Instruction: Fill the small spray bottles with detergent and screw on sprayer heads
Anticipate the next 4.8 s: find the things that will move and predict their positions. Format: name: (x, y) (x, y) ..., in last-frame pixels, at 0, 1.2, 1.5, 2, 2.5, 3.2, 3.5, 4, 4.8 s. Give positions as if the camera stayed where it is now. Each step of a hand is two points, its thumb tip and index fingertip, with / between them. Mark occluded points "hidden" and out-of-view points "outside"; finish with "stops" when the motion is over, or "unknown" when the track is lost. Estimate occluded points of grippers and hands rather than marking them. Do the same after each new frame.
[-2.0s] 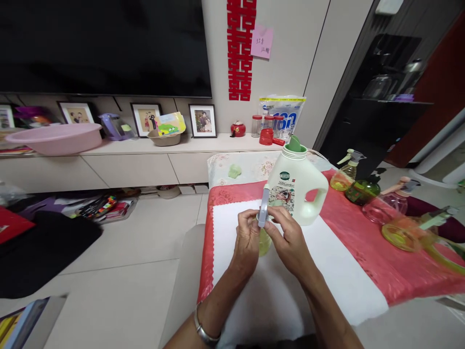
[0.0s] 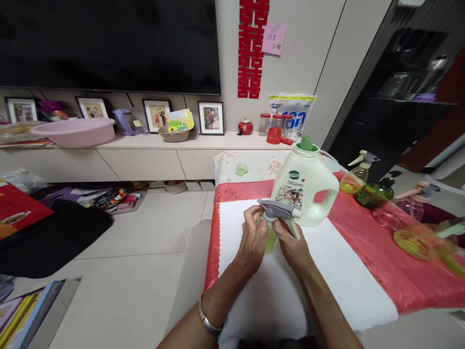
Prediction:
yellow translucent spray bottle: (270, 240) (270, 239) (270, 239) (271, 241) (267, 234) (312, 237) (360, 222) (353, 201) (355, 201)
grey and green sprayer head: (278, 209) (275, 212) (274, 212) (274, 210) (270, 212) (349, 218) (396, 197) (371, 178) (374, 175)
left hand: (264, 219)/(264, 208) (262, 214)/(262, 206) (260, 214)/(259, 204) (261, 213)/(256, 203) (253, 212)/(250, 211) (253, 215)/(252, 213) (259, 218)/(255, 214) (264, 218)/(259, 213) (268, 221)/(265, 219)
right hand: (272, 221)/(265, 213) (270, 219)/(261, 208) (268, 218)/(261, 209) (268, 215)/(262, 214) (261, 234)/(259, 210) (299, 244)/(313, 218) (348, 218)/(371, 208) (351, 192)/(368, 187) (358, 205)/(375, 204)

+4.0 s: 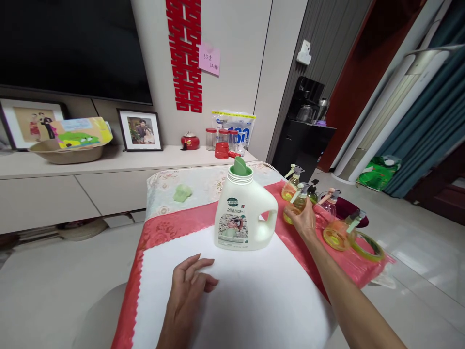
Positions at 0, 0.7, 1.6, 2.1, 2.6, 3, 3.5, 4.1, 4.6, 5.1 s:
left hand: (202, 267)/(198, 257) (207, 269)/(207, 263) (195, 327)/(204, 273) (198, 346)/(202, 290) (197, 344)/(199, 291) (198, 343)/(206, 290) outside/(192, 306) (200, 318)/(217, 289) (230, 263)/(240, 244) (228, 271)/(238, 253)
right hand: (290, 203)/(301, 196) (297, 215)/(308, 210) (216, 321)/(224, 278) (240, 336)/(251, 290) (246, 335)/(256, 295) (246, 333)/(255, 291) (243, 337)/(251, 288) (231, 339)/(235, 292) (335, 248)/(338, 239) (334, 226)/(360, 223)

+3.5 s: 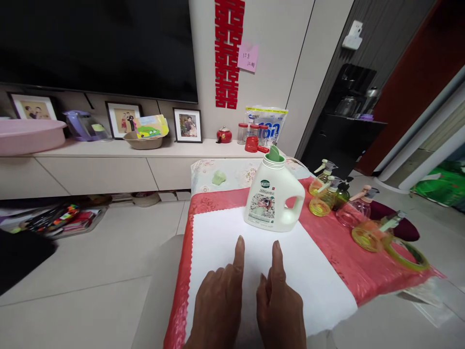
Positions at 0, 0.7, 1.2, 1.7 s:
left hand: (226, 277)/(236, 243) (234, 264)/(248, 248) (258, 231)/(268, 219) (256, 239)/(265, 227)
right hand: (268, 279)/(277, 246) (259, 278)/(263, 250) (361, 239)/(367, 235) (366, 225)/(400, 227)

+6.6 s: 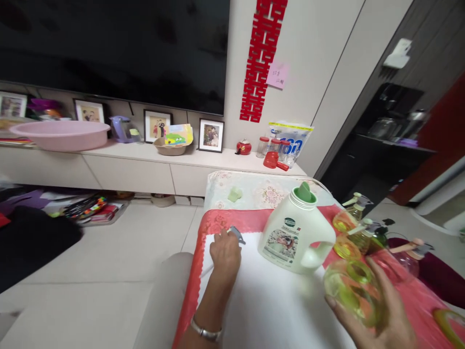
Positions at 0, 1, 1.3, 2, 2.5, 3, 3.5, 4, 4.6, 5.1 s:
yellow translucent spray bottle: hidden (349, 199) (345, 195) (336, 192) (336, 189) (336, 187) (337, 185) (337, 181) (337, 176) (335, 172)
left hand: (236, 245)/(236, 238) (265, 259)/(265, 233) stops

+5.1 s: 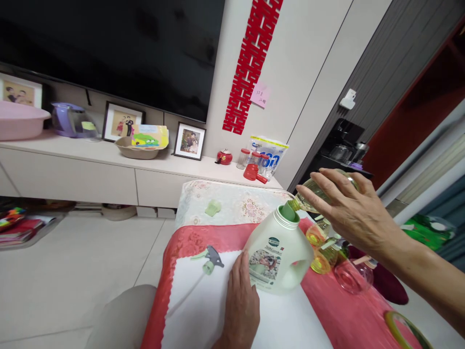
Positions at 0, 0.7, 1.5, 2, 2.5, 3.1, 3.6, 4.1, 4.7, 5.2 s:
yellow translucent spray bottle: (317, 194) (318, 194) (347, 265) (321, 322) outside outside outside outside outside outside
grey and green sprayer head: (212, 258) (212, 258) (212, 258) (202, 258) (216, 251) (197, 248) (221, 272) (229, 285) (229, 284) (221, 281)
left hand: (244, 285)/(246, 255) (243, 286)/(246, 255) (238, 277)/(241, 251) (215, 272)/(219, 263) (220, 264)/(218, 255) (196, 265)/(196, 263) (228, 297)/(227, 284) (235, 311)/(238, 295) (235, 307)/(243, 302) (226, 302)/(233, 294)
right hand: (326, 198)/(302, 189) (324, 199)/(302, 191) (332, 280)/(339, 228) unknown

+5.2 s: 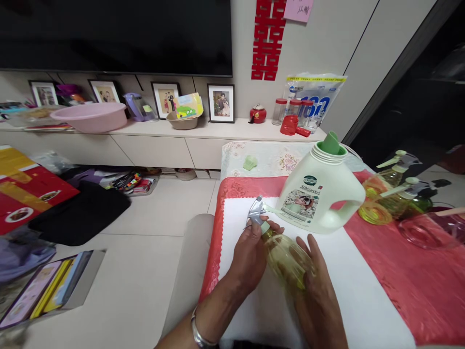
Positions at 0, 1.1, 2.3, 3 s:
grey and green sprayer head: (257, 211) (247, 207) (251, 210) (254, 211)
left hand: (260, 221)/(266, 218) (253, 217)/(256, 215) (257, 217)/(260, 215) (260, 220)/(262, 217)
right hand: (307, 266)/(308, 238) (295, 264)/(309, 239) (295, 269)/(305, 242) (306, 265)/(302, 241)

